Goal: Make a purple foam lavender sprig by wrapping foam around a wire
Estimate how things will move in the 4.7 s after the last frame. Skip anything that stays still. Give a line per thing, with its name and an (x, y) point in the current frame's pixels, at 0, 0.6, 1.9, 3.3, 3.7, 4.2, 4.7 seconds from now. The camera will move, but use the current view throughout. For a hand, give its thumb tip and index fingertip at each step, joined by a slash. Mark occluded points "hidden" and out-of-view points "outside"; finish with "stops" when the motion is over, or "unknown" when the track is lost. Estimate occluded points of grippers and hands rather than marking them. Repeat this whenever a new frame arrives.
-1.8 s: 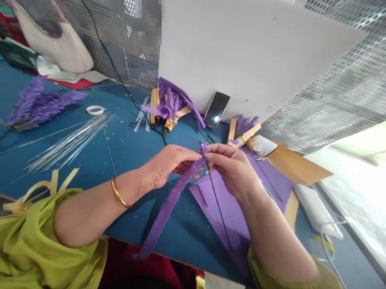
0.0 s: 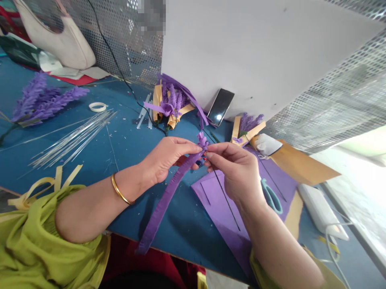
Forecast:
purple foam strip on green wire stem: (198, 155) (197, 156) (196, 152) (196, 154) (192, 153) (190, 151) (164, 122)
left hand: (205, 148)/(203, 152) (205, 149)/(204, 154) (210, 148)/(203, 146) (210, 151)/(204, 146) (208, 147)/(202, 147) (197, 138)/(197, 144) (165, 109)/(165, 115)
right hand: (206, 154)/(208, 150) (215, 156)/(205, 153) (210, 156)/(203, 148) (212, 153)/(205, 149) (204, 156)/(212, 146) (215, 147)/(218, 140) (212, 149)/(214, 157)

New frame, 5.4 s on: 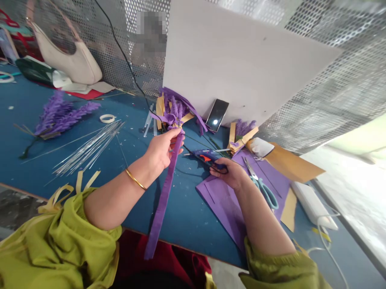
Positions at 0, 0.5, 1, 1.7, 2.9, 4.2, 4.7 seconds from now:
purple foam strip on green wire stem: (180, 139) (183, 144) stops
blue hot glue gun: (209, 159) (258, 141) (256, 146) (215, 159) (216, 160) (215, 162) (215, 164)
left hand: (183, 127)/(182, 133) (190, 132)/(188, 138) (191, 133)/(187, 137) (194, 132)/(192, 138) stops
right hand: (215, 162)/(217, 162) (238, 145)/(245, 144) (227, 156)/(224, 148) (201, 170)/(209, 168) (199, 169)/(213, 170) (199, 169)/(215, 175) (201, 171)/(215, 178)

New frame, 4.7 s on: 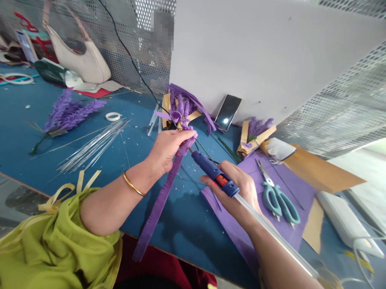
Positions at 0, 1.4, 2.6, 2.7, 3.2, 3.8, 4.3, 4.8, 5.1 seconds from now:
purple foam strip on green wire stem: (188, 143) (187, 142) (188, 143) (188, 143) (188, 147) (206, 164) (215, 173) stops
blue hot glue gun: (216, 174) (212, 183) (213, 183) (212, 183) (245, 157) (225, 158) (225, 154) stops
left hand: (201, 131)/(197, 135) (198, 130)/(196, 135) (199, 130)/(196, 136) (199, 130)/(196, 136) (200, 134)/(197, 138) (217, 155)/(215, 160) (227, 168)/(223, 172) (226, 167)/(224, 178) (224, 172)/(221, 180)
right hand: (205, 175)/(221, 184) (203, 183)/(222, 190) (203, 184)/(222, 190) (202, 185)/(221, 191) (245, 144)/(238, 151) (233, 153)/(235, 161) (230, 163)/(213, 158) (223, 166)/(217, 165) (220, 166)/(223, 169)

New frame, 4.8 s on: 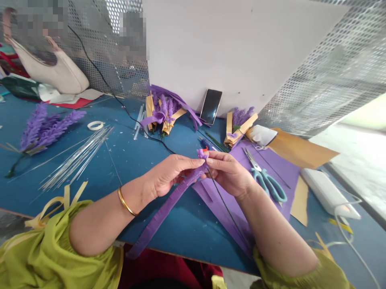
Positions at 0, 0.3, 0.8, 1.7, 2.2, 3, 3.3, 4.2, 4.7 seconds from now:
left hand: (207, 160)/(208, 170) (206, 165)/(205, 173) (202, 162)/(201, 169) (198, 162)/(196, 169) (197, 164)/(196, 170) (199, 165)/(195, 173) (199, 163)/(198, 171) (199, 164)/(197, 170) (205, 164)/(203, 168)
right hand: (205, 160)/(200, 160) (202, 160)/(206, 162) (201, 162)/(201, 160) (203, 165)/(202, 169) (203, 164)/(201, 168) (197, 166)/(199, 165) (200, 163)/(200, 161) (200, 167)/(199, 162) (203, 159)/(204, 160)

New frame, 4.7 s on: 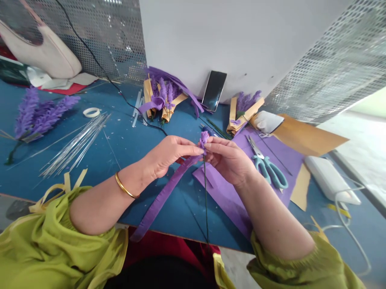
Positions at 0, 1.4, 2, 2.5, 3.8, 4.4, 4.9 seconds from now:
purple foam strip on green wire stem: (200, 154) (200, 153) (201, 153) (208, 151) (201, 156) stops
left hand: (206, 150)/(203, 155) (208, 150)/(202, 150) (207, 144)/(200, 154) (206, 139)/(208, 156) (204, 152)/(203, 161) (204, 152)/(205, 158) (203, 149)/(204, 159)
right hand: (204, 145)/(205, 146) (204, 146)/(206, 146) (204, 147)/(205, 148) (214, 141)/(216, 143) (204, 147)/(201, 146) (211, 144)/(208, 144) (206, 147)/(211, 152)

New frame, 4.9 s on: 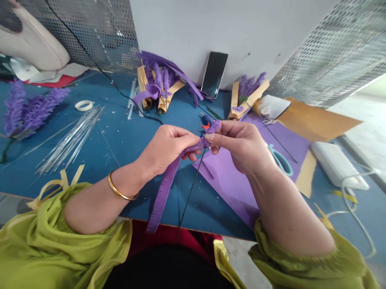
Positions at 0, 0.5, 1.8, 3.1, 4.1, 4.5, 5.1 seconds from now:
purple foam strip on green wire stem: (202, 144) (199, 143) (200, 142) (211, 134) (206, 143) (203, 149) (200, 148)
left hand: (201, 138)/(203, 149) (201, 145)/(199, 152) (197, 133)/(196, 152) (206, 131)/(207, 141) (202, 145)/(202, 151) (203, 150)/(200, 156) (205, 151)/(202, 156)
right hand: (205, 136)/(210, 141) (197, 136)/(205, 145) (199, 138)/(202, 140) (215, 126)/(215, 123) (209, 134)/(209, 130) (203, 141)/(203, 136) (198, 143)/(206, 141)

